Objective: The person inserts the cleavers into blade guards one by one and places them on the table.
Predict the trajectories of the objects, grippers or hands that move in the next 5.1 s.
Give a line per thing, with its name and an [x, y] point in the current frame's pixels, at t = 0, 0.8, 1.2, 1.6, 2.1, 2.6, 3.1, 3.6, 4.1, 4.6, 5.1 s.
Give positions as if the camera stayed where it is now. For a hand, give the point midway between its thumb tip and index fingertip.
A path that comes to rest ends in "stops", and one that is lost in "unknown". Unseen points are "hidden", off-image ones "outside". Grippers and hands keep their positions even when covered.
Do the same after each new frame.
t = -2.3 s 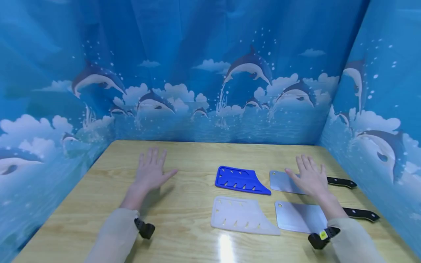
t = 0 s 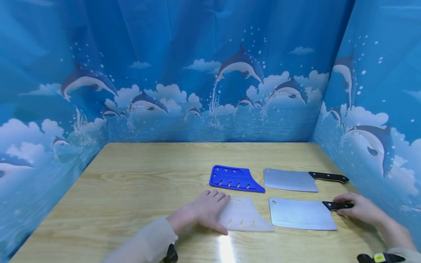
translucent white blade guard: [236, 214] [228, 215] [222, 212] [216, 201] [214, 198] [216, 199] [216, 200] [216, 200] [213, 199] stops
steel cleaver with black handle: [315, 214] [314, 214] [313, 212] [306, 207] [285, 196] [280, 190] [281, 189] [280, 191] [276, 193] [274, 194] [274, 199]
left hand: [229, 214] [218, 214] [211, 209] [204, 201] stops
right hand: [335, 207] [334, 209] [334, 207] [325, 203] [307, 192] [302, 187] [303, 187] [300, 189] [293, 192] [291, 194] [291, 198]

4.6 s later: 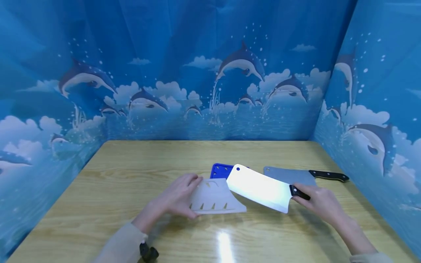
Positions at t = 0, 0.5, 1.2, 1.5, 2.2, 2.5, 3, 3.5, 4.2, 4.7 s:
translucent white blade guard: [212, 197] [212, 197] [207, 203] [206, 209] [205, 208] [204, 212] [201, 218] [194, 218] [200, 225] [209, 222]
steel cleaver with black handle: [275, 193] [275, 198] [273, 210] [272, 215] [271, 217] [271, 223] [270, 224] [263, 223] [254, 225] [241, 221]
left hand: [200, 197] [200, 197] [196, 202] [193, 205] [198, 205] [197, 209] [193, 215] [187, 215] [192, 222] [202, 220]
right hand: [291, 193] [292, 196] [289, 204] [286, 206] [285, 210] [285, 216] [284, 215] [280, 213] [268, 214] [255, 214]

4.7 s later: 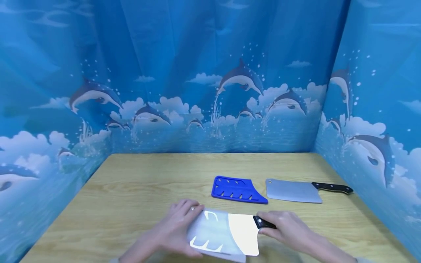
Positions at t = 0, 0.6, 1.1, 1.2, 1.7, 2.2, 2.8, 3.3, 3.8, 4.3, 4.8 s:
translucent white blade guard: [210, 233] [221, 231] [225, 229] [226, 228] [233, 227] [240, 225] [243, 225] [243, 226] stops
steel cleaver with black handle: [243, 232] [242, 229] [244, 228] [244, 227] [251, 226] [258, 225] stops
left hand: [203, 231] [213, 229] [216, 226] [217, 225] [223, 226] [229, 221] [234, 222] [233, 224] [225, 199] [218, 180] [227, 187]
right hand: [257, 225] [253, 221] [255, 220] [255, 220] [263, 219] [271, 218] [272, 218] [271, 218] [297, 200] [329, 179] [332, 185]

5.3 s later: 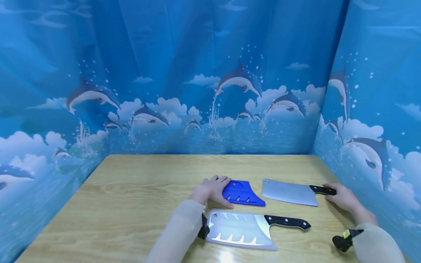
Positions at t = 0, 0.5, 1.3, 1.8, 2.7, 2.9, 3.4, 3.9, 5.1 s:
blue blade guard: [236, 193] [233, 192] [224, 189] [211, 188] [208, 201] [209, 203] [210, 205] [212, 206] [208, 204]
steel cleaver with black handle: [303, 194] [301, 193] [299, 192] [299, 193] [291, 194] [284, 195] [272, 198] [271, 197] [266, 203]
left hand: [232, 193] [231, 192] [219, 188] [205, 188] [200, 200] [200, 202] [201, 204] [202, 205] [198, 205]
right hand: [325, 190] [322, 191] [319, 192] [320, 196] [310, 198] [303, 198] [291, 199] [292, 198] [283, 203]

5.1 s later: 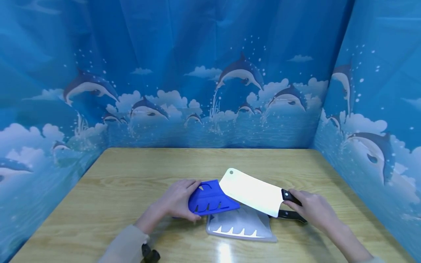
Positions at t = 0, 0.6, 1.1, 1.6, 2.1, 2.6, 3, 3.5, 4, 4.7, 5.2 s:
blue blade guard: [210, 199] [207, 200] [204, 210] [203, 214] [198, 215] [191, 224] [187, 227] [186, 229] [193, 232] [206, 233] [215, 232]
steel cleaver with black handle: [268, 198] [265, 203] [265, 214] [264, 218] [265, 224] [260, 233] [259, 238] [259, 238] [253, 239] [243, 237] [239, 233]
left hand: [199, 199] [196, 200] [194, 208] [194, 212] [189, 211] [182, 219] [178, 225] [177, 226] [184, 228] [195, 228] [204, 228]
right hand: [285, 197] [283, 205] [283, 209] [281, 211] [282, 217] [280, 226] [278, 231] [278, 231] [271, 233] [258, 235] [251, 230]

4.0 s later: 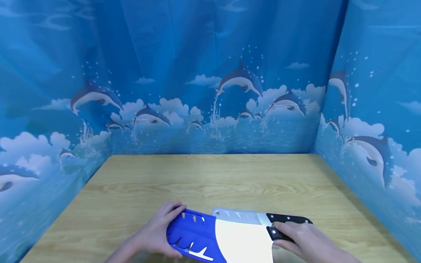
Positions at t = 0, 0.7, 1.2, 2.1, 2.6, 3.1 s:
blue blade guard: [194, 235] [206, 236] [216, 236] [218, 232] [226, 222] [241, 192]
steel cleaver with black handle: [254, 243] [243, 241] [240, 237] [242, 232] [251, 222] [262, 193]
left hand: [185, 231] [196, 232] [205, 231] [206, 228] [214, 218] [231, 189]
right hand: [271, 236] [259, 238] [251, 234] [254, 228] [263, 220] [279, 191]

